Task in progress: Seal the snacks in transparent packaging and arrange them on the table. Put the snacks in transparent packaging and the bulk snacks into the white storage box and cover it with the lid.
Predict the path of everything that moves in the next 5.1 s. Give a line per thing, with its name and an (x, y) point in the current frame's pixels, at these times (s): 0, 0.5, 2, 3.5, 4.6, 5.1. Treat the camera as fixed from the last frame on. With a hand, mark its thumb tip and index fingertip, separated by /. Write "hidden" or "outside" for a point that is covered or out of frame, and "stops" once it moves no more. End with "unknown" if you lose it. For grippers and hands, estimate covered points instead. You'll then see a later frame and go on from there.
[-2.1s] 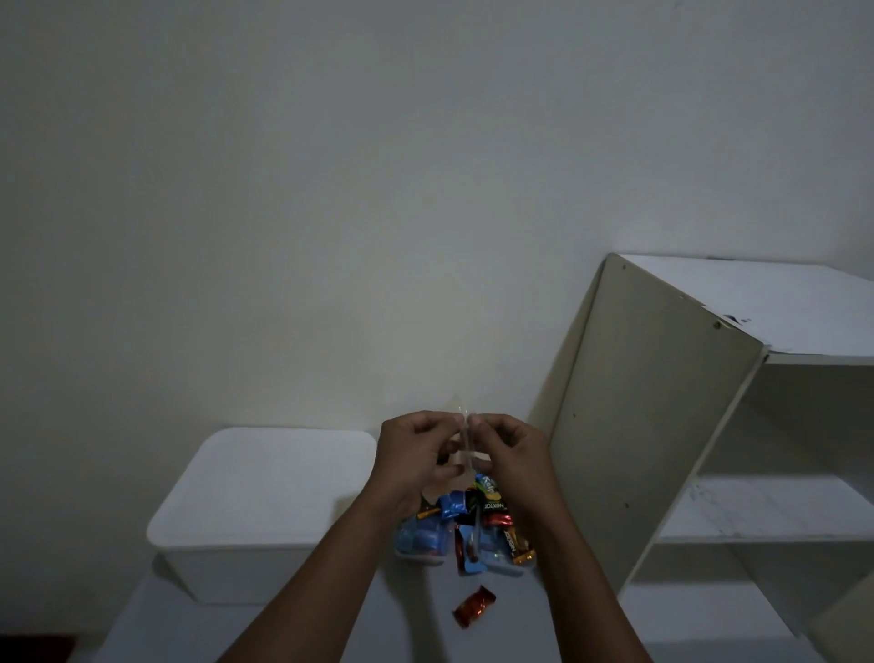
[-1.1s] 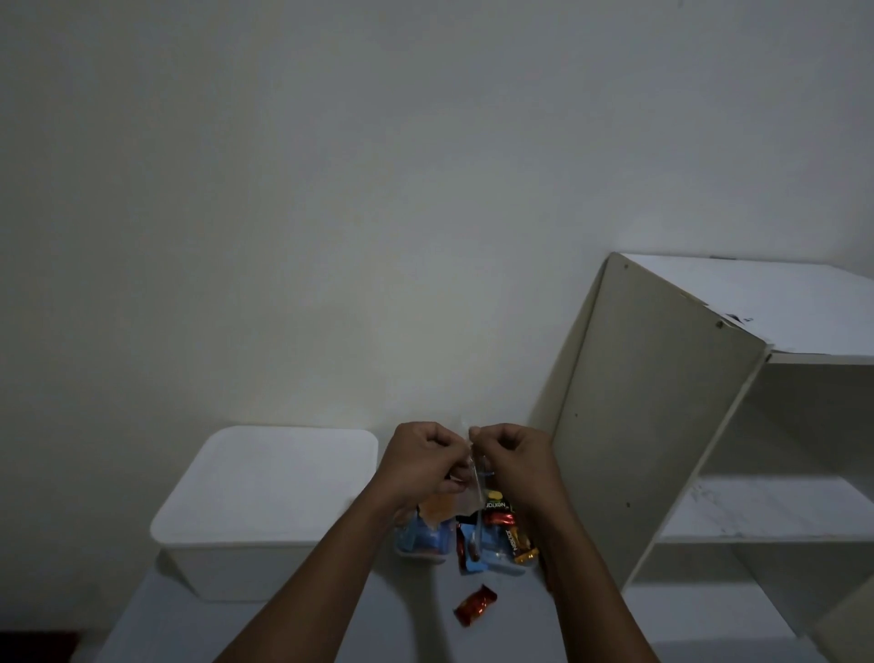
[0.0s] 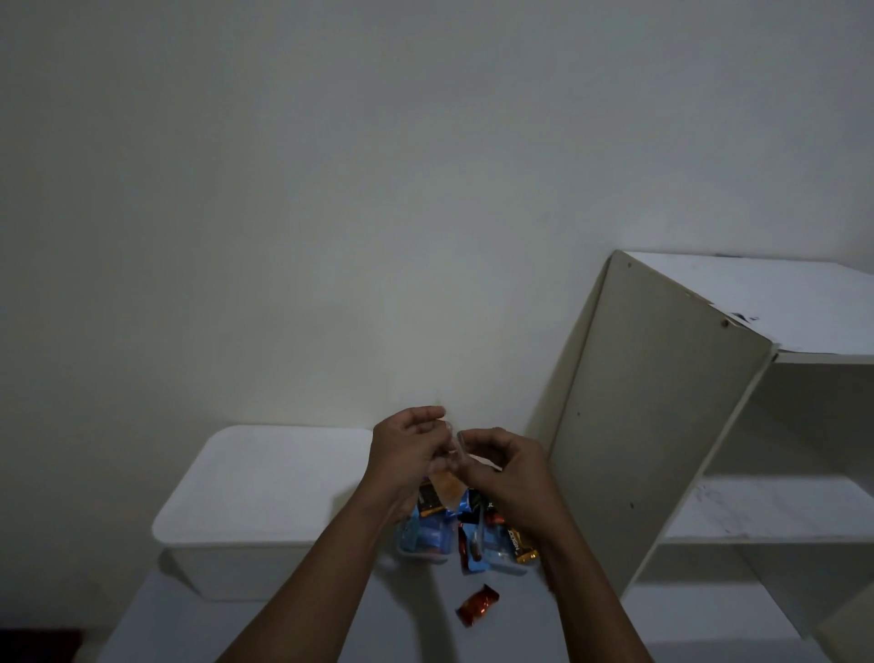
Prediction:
clear bag of orange snacks: (449, 478) (481, 518) outside outside stops
white storage box lid: (268, 483) (268, 483) (268, 483) (281, 481) (268, 468) (210, 533)
left hand: (449, 431)/(446, 413) (452, 504)/(463, 481) outside (241, 533)/(196, 511) (202, 519)/(161, 507) (134, 634)/(68, 598)
right hand: (453, 459)/(455, 439) (514, 449)/(505, 447) outside (348, 516)/(373, 499) (327, 508)/(356, 473) (288, 605)/(323, 551)

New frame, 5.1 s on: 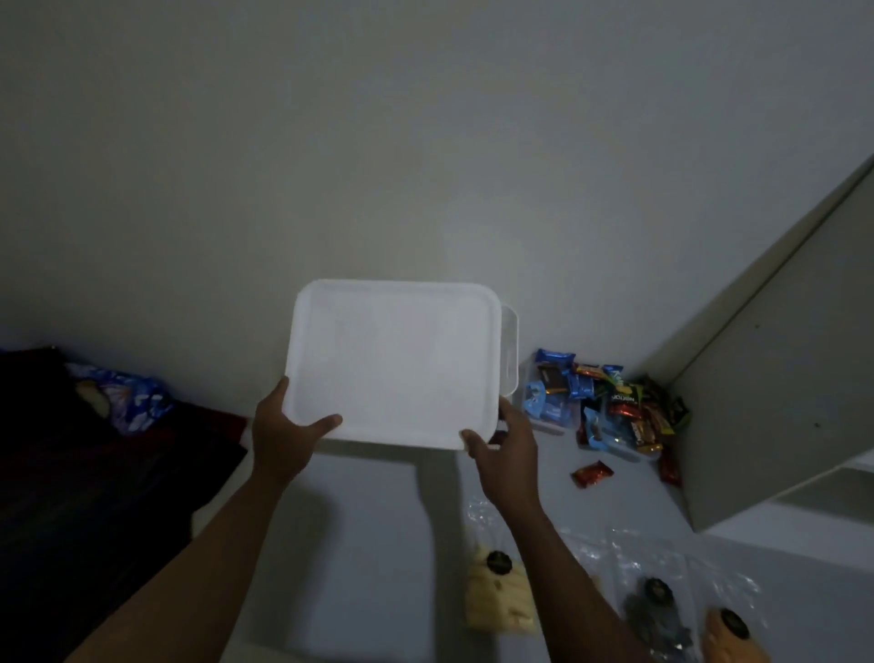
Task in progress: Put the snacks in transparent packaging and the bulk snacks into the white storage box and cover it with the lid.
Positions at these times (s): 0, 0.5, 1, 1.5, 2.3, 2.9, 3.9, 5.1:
white storage box lid: (393, 362) (344, 508) (342, 521) (345, 519) (381, 501) stops
clear bag of pale yellow sticks: (500, 577) (500, 577) (500, 577) (500, 577) (505, 570) (551, 535) (468, 292) (469, 344)
clear bag of small brown snacks: (591, 574) (591, 574) (591, 574) (591, 574) (568, 580) (586, 535) (504, 284) (484, 354)
left hand: (342, 422)/(290, 386) (280, 565)/(234, 520) (281, 568)/(252, 528) (352, 546)/(335, 509) (545, 620)/(510, 553) (588, 579)/(568, 529) (470, 274)/(458, 265) (474, 363)/(465, 338)
right hand: (464, 431)/(491, 396) (400, 589)/(418, 560) (396, 612)/(428, 570) (427, 575)/(449, 551) (561, 620)/(575, 572) (599, 564)/(604, 543) (520, 280)/(521, 271) (480, 355)/(473, 356)

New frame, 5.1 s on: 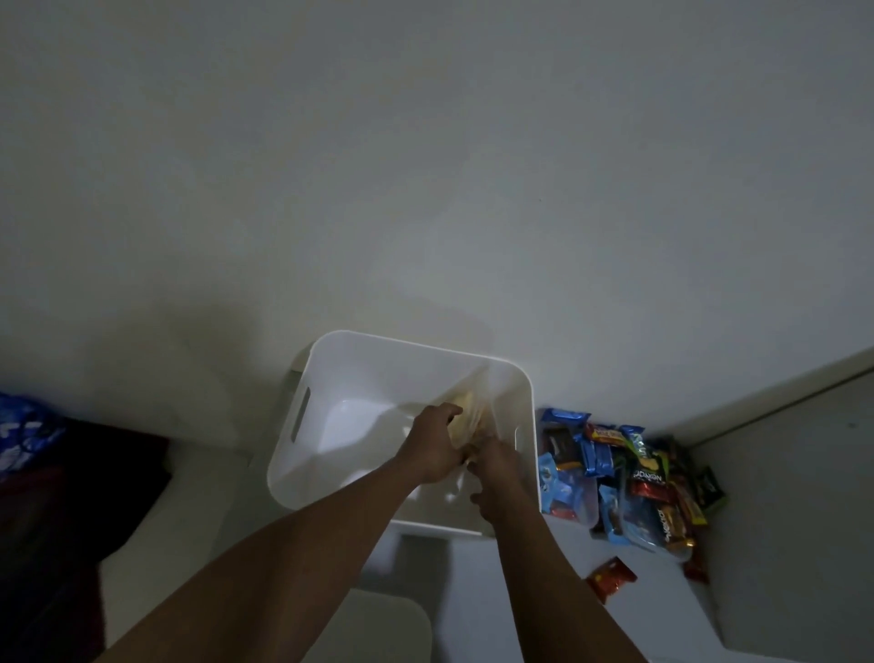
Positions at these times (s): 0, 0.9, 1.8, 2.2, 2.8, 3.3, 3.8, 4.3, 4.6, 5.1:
clear bag of orange snacks: hidden hidden outside outside outside (733, 579) (562, 451) (477, 496) (468, 503) (489, 504)
clear bag of dark snacks: hidden hidden outside outside outside (642, 616) (485, 437) (454, 472) (445, 501) (460, 504)
left hand: (473, 459)/(457, 411) (501, 465)/(487, 419) outside outside outside (668, 619)/(629, 579) (491, 458)/(462, 405) (465, 431)/(450, 454) (476, 466)/(464, 467) (468, 495)/(468, 472)
right hand: (480, 443)/(471, 445) (557, 450)/(544, 451) outside outside outside (776, 602)/(761, 567) (587, 455)/(590, 437) (496, 470)/(487, 490) (461, 500)/(479, 490) (488, 469)/(501, 444)

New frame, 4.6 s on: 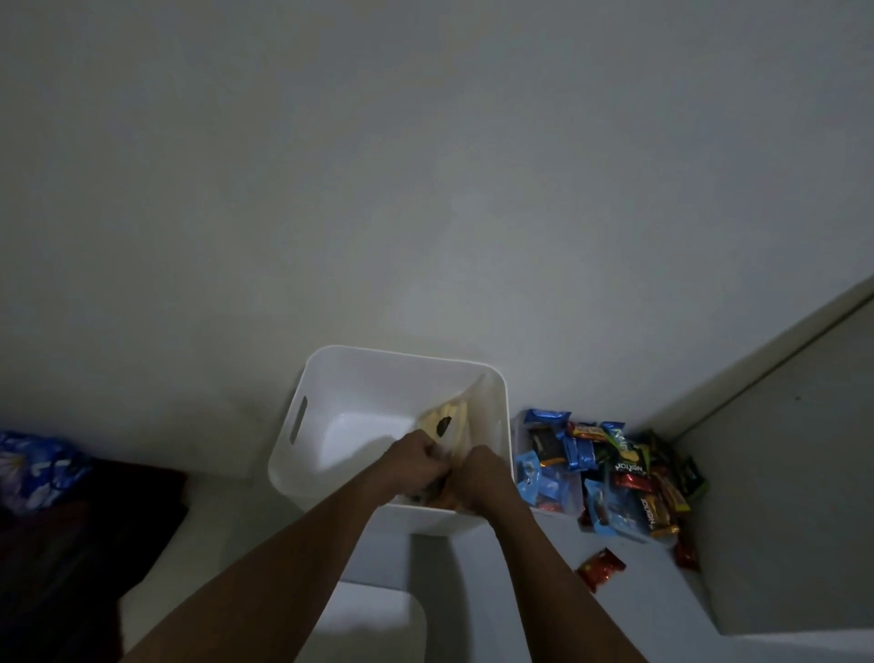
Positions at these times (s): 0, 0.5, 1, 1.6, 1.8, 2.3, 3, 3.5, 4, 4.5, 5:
clear bag of orange snacks: (449, 492) (469, 492) (495, 480) stops
clear bag of dark snacks: (426, 488) (443, 494) (458, 490) (464, 483) stops
clear tub of dark blue and red snacks: (546, 481) (546, 481) (546, 481) (546, 481) (546, 481) (553, 478) (564, 454) (583, 484) outside outside outside
clear tub of light blue snacks: (630, 511) (630, 511) (630, 511) (630, 511) (630, 511) (626, 504) (659, 473) (712, 475) (637, 602) outside outside
left hand: (453, 455)/(442, 458) (449, 486)/(451, 468) (466, 496)/(456, 425) (585, 408)/(575, 375) (601, 455)/(586, 425) (573, 499)/(538, 481) (559, 483)/(564, 456) (572, 516)/(549, 472) outside outside outside
right hand: (439, 486)/(457, 478) (465, 458)/(477, 437) (506, 463)/(502, 432) (601, 491)/(600, 486) (642, 523)/(643, 528) (640, 531)/(649, 521) (656, 510)/(676, 489) (715, 521)/(748, 510) outside/(689, 662) outside outside

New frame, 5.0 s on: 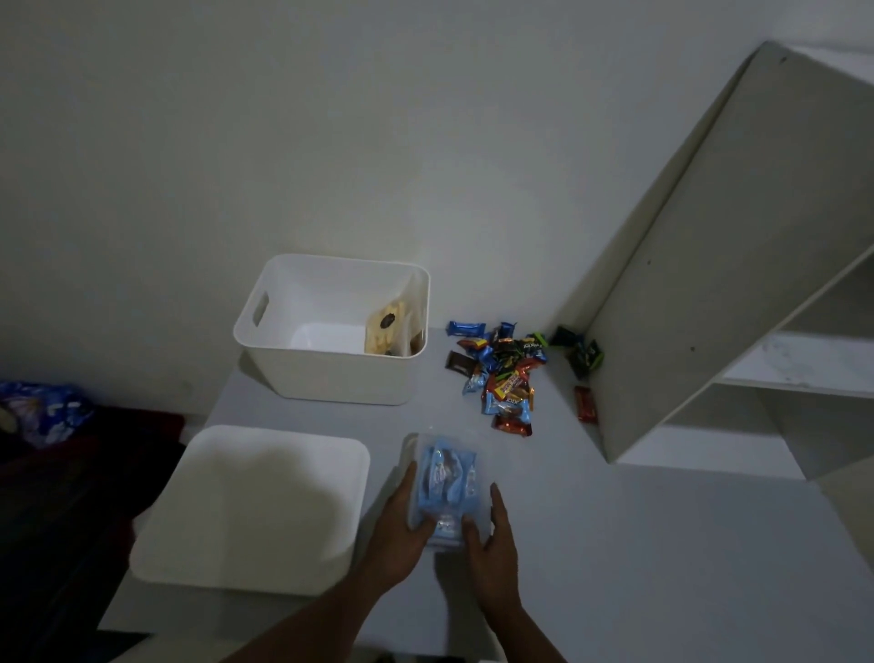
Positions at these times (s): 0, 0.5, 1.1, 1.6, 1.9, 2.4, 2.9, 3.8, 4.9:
clear tub of dark blue and red snacks: (444, 500) (477, 458) (442, 260) (326, 294) (324, 333) (323, 351) (306, 351) (317, 347) (317, 347)
clear tub of light blue snacks: (449, 483) (483, 442) (448, 235) (326, 273) (324, 317) (322, 337) (301, 337) stops
left hand: (435, 512)/(423, 468) (473, 481)/(468, 433) (438, 278)/(416, 221) (319, 298)/(303, 250) (314, 330)/(313, 303) (308, 330)/(310, 302) (275, 285)/(265, 262) (425, 279)/(414, 246) (494, 388)/(507, 341)
right hand: (465, 516)/(493, 486) (498, 477)/(515, 448) (462, 274)/(485, 244) (316, 304)/(342, 258) (317, 335)/(324, 305) (316, 350)/(343, 308) (292, 356)/(324, 307) (445, 288)/(471, 266) (490, 393)/(500, 352)

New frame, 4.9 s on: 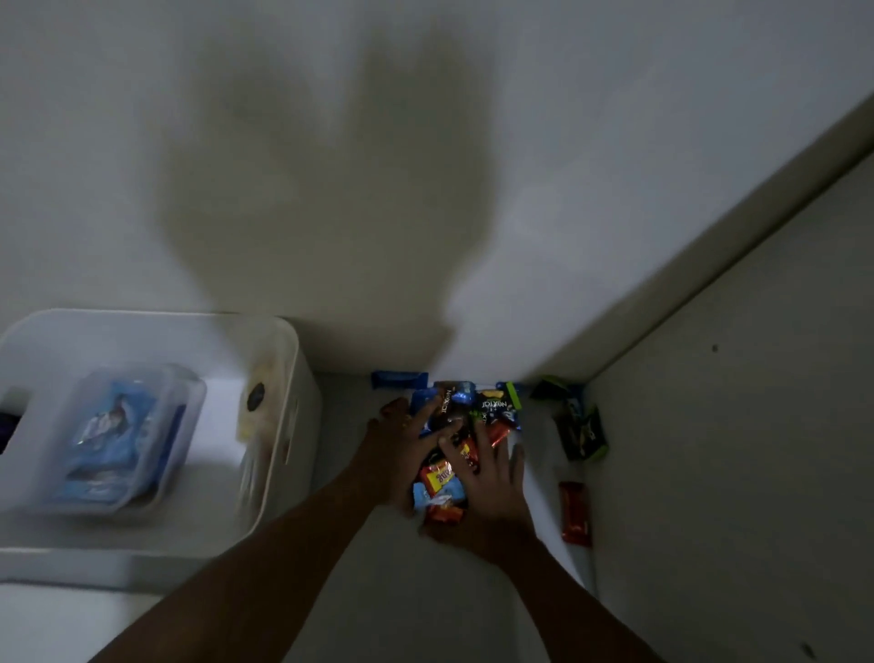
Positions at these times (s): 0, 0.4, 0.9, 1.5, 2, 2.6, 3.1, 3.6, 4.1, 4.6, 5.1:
handful of blue and brown wrapped candies: (426, 424) (420, 442) (413, 453) (178, 403) (180, 466) (208, 486) (200, 478) stops
handful of multicolored wrapped candies: (451, 468) (458, 468) (491, 464) (334, 339) (192, 346) (219, 381) (220, 398) stops
bunch of blue and red wrapped candies: (444, 395) (444, 395) (444, 395) (444, 395) (444, 395) (444, 395) (444, 395) (444, 395) (439, 427) (448, 429) (452, 410)
bunch of black and green wrapped candies: (578, 427) (578, 427) (578, 427) (578, 427) (578, 427) (578, 427) (578, 427) (578, 427) (544, 417) (530, 409) (507, 415)
left hand: (433, 493)/(457, 414) (422, 465)/(434, 429) (423, 456)/(421, 438) (183, 426)/(154, 403) (162, 466)/(154, 457) (199, 442)/(193, 436) (274, 411)/(253, 377) (451, 516)/(402, 400) (463, 495)/(422, 388) (477, 479)/(475, 401) (466, 427)/(469, 412)
right hand: (419, 517)/(445, 433) (442, 488)/(448, 455) (469, 483)/(477, 464) (268, 404)/(278, 353) (119, 381)/(130, 350) (165, 364)/(205, 343) (329, 338)/(343, 333) (521, 481)/(587, 459) (516, 429)/(571, 409) (492, 426)/(516, 399) (494, 431)/(503, 408)

